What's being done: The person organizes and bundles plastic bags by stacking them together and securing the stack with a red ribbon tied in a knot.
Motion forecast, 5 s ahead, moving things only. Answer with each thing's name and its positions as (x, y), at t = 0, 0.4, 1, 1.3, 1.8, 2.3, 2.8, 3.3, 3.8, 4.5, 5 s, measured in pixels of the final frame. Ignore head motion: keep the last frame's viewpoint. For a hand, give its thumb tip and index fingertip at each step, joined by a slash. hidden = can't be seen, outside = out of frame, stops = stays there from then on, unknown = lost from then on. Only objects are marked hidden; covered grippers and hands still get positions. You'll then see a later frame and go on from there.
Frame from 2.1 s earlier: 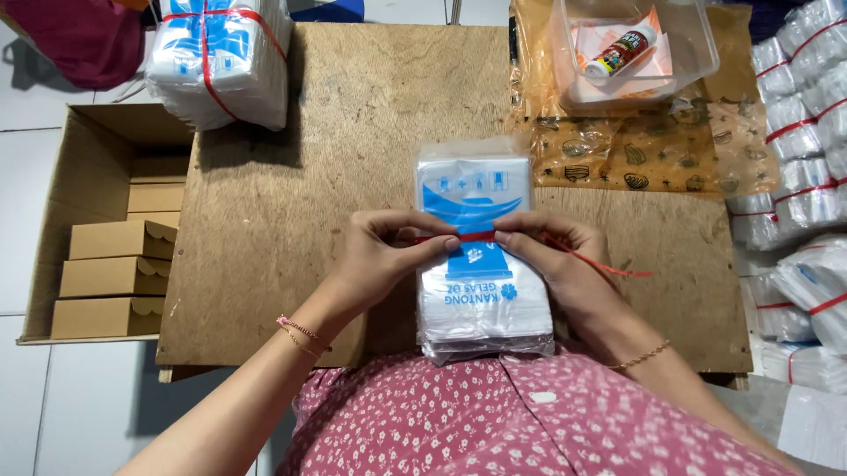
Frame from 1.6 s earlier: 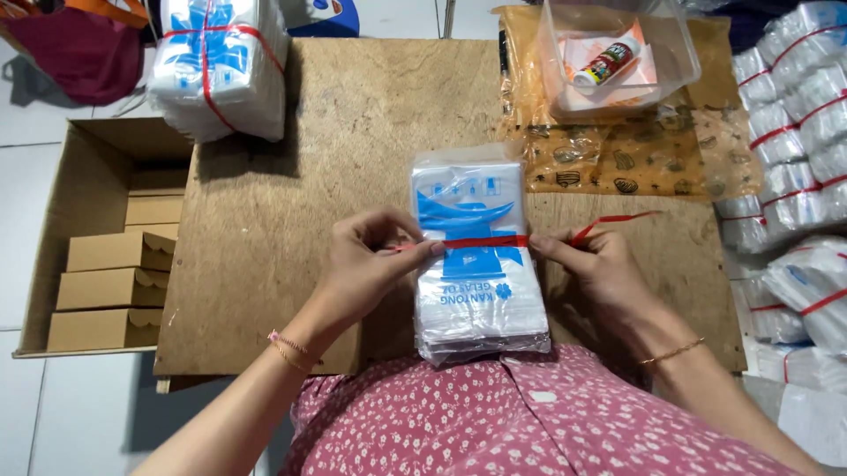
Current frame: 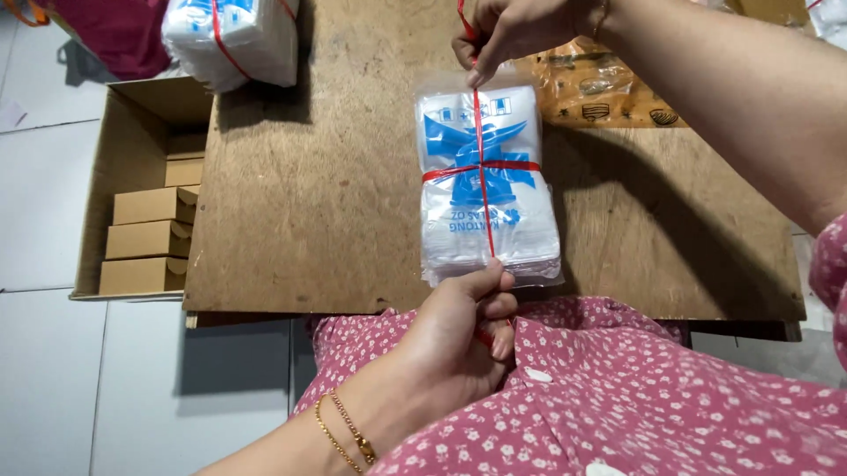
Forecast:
stack of white and blue plastic bags: (486, 182) (492, 191) (474, 181) (454, 178) (450, 186) (464, 191) (468, 190) (464, 212) (514, 183) (539, 181) (549, 183)
red ribbon: (482, 167) (486, 172) (470, 174) (452, 168) (452, 178) (468, 188) (450, 191) (450, 215) (499, 185) (529, 180) (543, 194)
left hand: (494, 264)/(506, 283) (512, 282)/(513, 287) (365, 210)/(347, 227) (355, 190)/(343, 149) (352, 201)/(330, 213) (378, 233)/(371, 204) (345, 231)/(346, 232) (405, 202)/(399, 221) (397, 187)/(405, 218) (401, 249)/(391, 252) (517, 157)/(484, 173)
right hand: (470, 87)/(490, 77) (468, 96)/(485, 99) (567, 143)/(566, 160) (574, 152)/(623, 168) (553, 163)/(592, 186) (581, 137)/(579, 145) (585, 200)/(594, 206) (526, 206)/(612, 220) (635, 103)/(626, 151) (664, 120)/(655, 123) (517, 214)/(528, 163)

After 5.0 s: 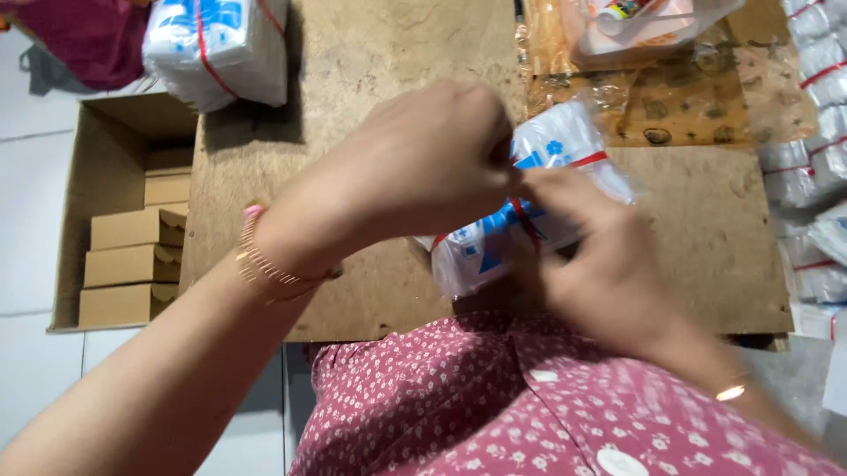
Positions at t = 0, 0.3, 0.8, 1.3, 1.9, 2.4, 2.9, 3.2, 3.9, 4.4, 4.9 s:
stack of white and blue plastic bags: (529, 201) (537, 196) (517, 201) (519, 198) (513, 200) (518, 204) (528, 215) (525, 213) (503, 207) (491, 190) (488, 194)
red ribbon: (524, 212) (514, 196) (506, 181) (519, 193) (510, 191) (534, 189) (539, 215) (536, 213) (523, 171) (496, 186) (487, 206)
left hand: (499, 177)/(469, 192) (575, 115)/(565, 133) (499, 200)/(526, 131) (507, 187)/(501, 176) (477, 204)/(463, 199) (511, 143)/(507, 104) (500, 209)/(511, 199) (492, 209)/(501, 189) (515, 179)/(490, 188) (502, 145)/(493, 163) (509, 161)/(487, 170)
right hand: (500, 231)/(509, 183) (537, 184)/(521, 178) (512, 189)/(503, 181) (542, 155)/(534, 153) (545, 141)/(540, 141) (547, 148)/(551, 139) (559, 140)/(561, 147) (555, 138)/(561, 147) (509, 230)/(514, 211) (513, 197)/(523, 182) (523, 197)/(516, 175)

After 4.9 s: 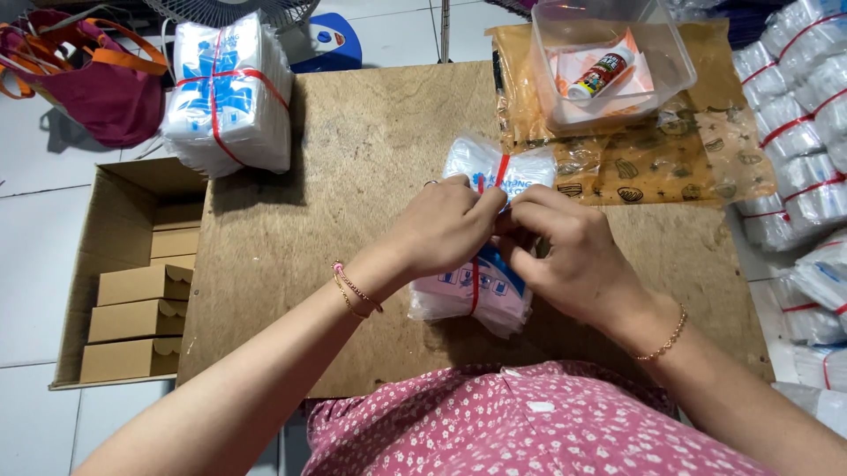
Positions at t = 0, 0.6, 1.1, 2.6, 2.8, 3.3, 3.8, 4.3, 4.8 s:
red ribbon: (482, 251) (479, 255) (478, 259) (481, 234) (484, 235) (488, 238) (489, 250) (499, 232) (499, 232)
left hand: (499, 210)/(480, 218) (491, 208)/(479, 217) (485, 196)/(479, 210) (472, 240)/(467, 217) (470, 234)/(458, 220) (461, 234)/(428, 230) (500, 222)/(490, 231) (498, 232)/(495, 221) (492, 231)/(488, 223)
right hand: (514, 244)/(506, 225) (502, 251)/(506, 227) (494, 240)/(495, 217) (490, 204)/(496, 232) (494, 207)/(504, 233) (512, 209)/(517, 232) (494, 237)/(490, 225) (511, 212)/(515, 220) (510, 221)/(511, 219)

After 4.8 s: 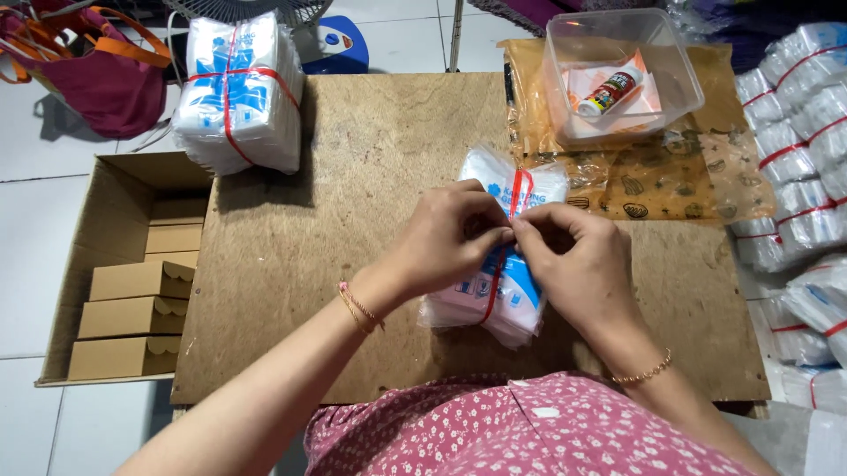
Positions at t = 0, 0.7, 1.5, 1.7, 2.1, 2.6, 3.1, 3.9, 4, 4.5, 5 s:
left hand: (502, 234)/(498, 226) (499, 234)/(499, 227) (493, 210)/(483, 204) (493, 214)/(486, 206) (491, 210)/(489, 204) (491, 171)/(484, 172) (488, 195)/(484, 177) (500, 216)/(490, 171) (506, 212)/(493, 173) (499, 159)/(467, 191) (477, 199)/(479, 217)
right hand: (520, 226)/(521, 223) (517, 250)/(519, 239) (507, 239)/(513, 231) (501, 237)/(514, 211) (503, 243)/(500, 227) (498, 253)/(501, 248) (555, 230)/(549, 212) (529, 194)/(515, 171) (525, 194)/(512, 176) (519, 176)/(535, 206) (534, 201)/(515, 215)

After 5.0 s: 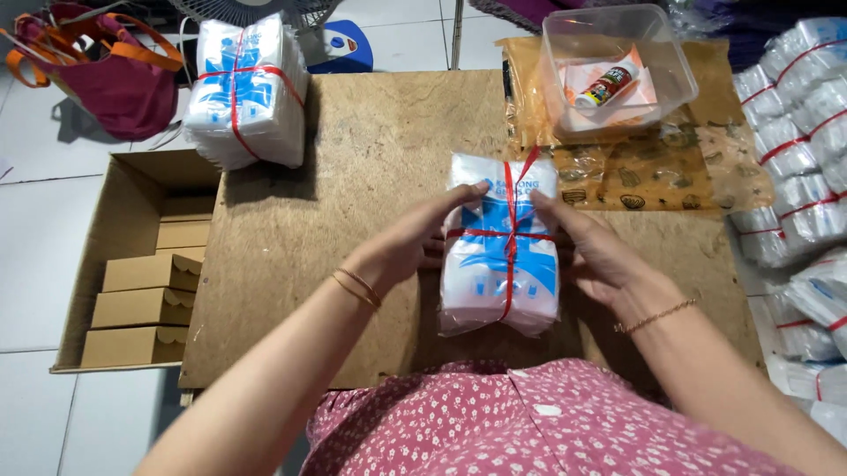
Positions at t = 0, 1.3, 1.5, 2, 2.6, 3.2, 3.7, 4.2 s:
stack of white and blue plastic bags: (500, 243) (500, 222) (502, 218) (500, 214) (501, 216) (499, 218) (499, 214) (471, 218)
red ribbon: (512, 235) (505, 228) (509, 223) (507, 217) (505, 219) (504, 221) (505, 216) (478, 200)
left hand: (480, 191)/(483, 209) (488, 220)/(471, 184) (492, 201)/(456, 157) (480, 181)/(455, 150) (428, 169)/(449, 180) (488, 275)/(411, 145) (479, 257)/(459, 181) (459, 218)/(461, 220)
right hand: (538, 193)/(519, 208) (525, 216)/(528, 199) (532, 200)/(548, 155) (521, 183)/(533, 144) (559, 178)/(544, 180) (605, 210)/(593, 134) (507, 268)/(513, 221) (497, 205)/(473, 219)

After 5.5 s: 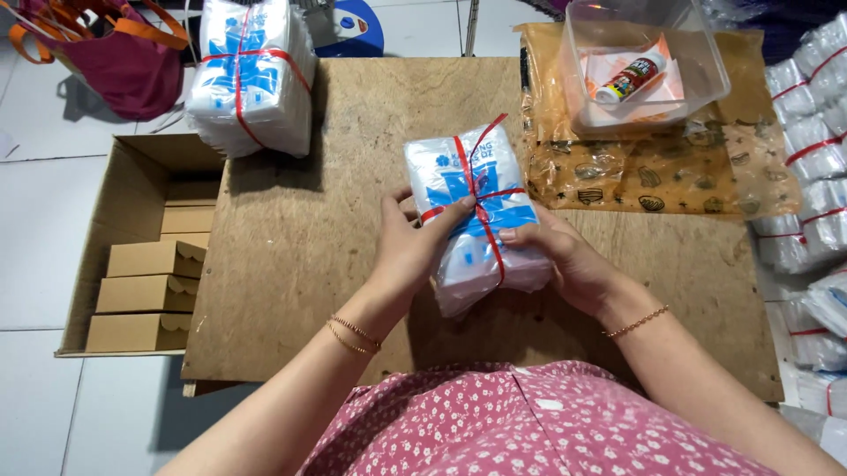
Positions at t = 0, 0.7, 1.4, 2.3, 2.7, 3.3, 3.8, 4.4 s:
stack of white and blue plastic bags: (476, 216) (486, 144) (498, 228) (510, 232) (497, 224) (490, 230) stops
red ribbon: (476, 200) (492, 105) (496, 216) (502, 219) (493, 211) (484, 220) stops
left hand: (466, 205)/(417, 191) (402, 174)/(489, 163) (425, 200)/(427, 189) (475, 170)/(468, 132) (481, 219)/(481, 157) (494, 286)/(468, 161) (480, 291)/(467, 175) (468, 318)/(473, 186)
right hand: (509, 234)/(486, 207) (605, 114)/(634, 47) (527, 198)/(552, 152) (531, 143)/(521, 116) (518, 214)/(499, 166) (490, 243)/(479, 178) (511, 258)/(494, 187) (506, 305)/(494, 200)

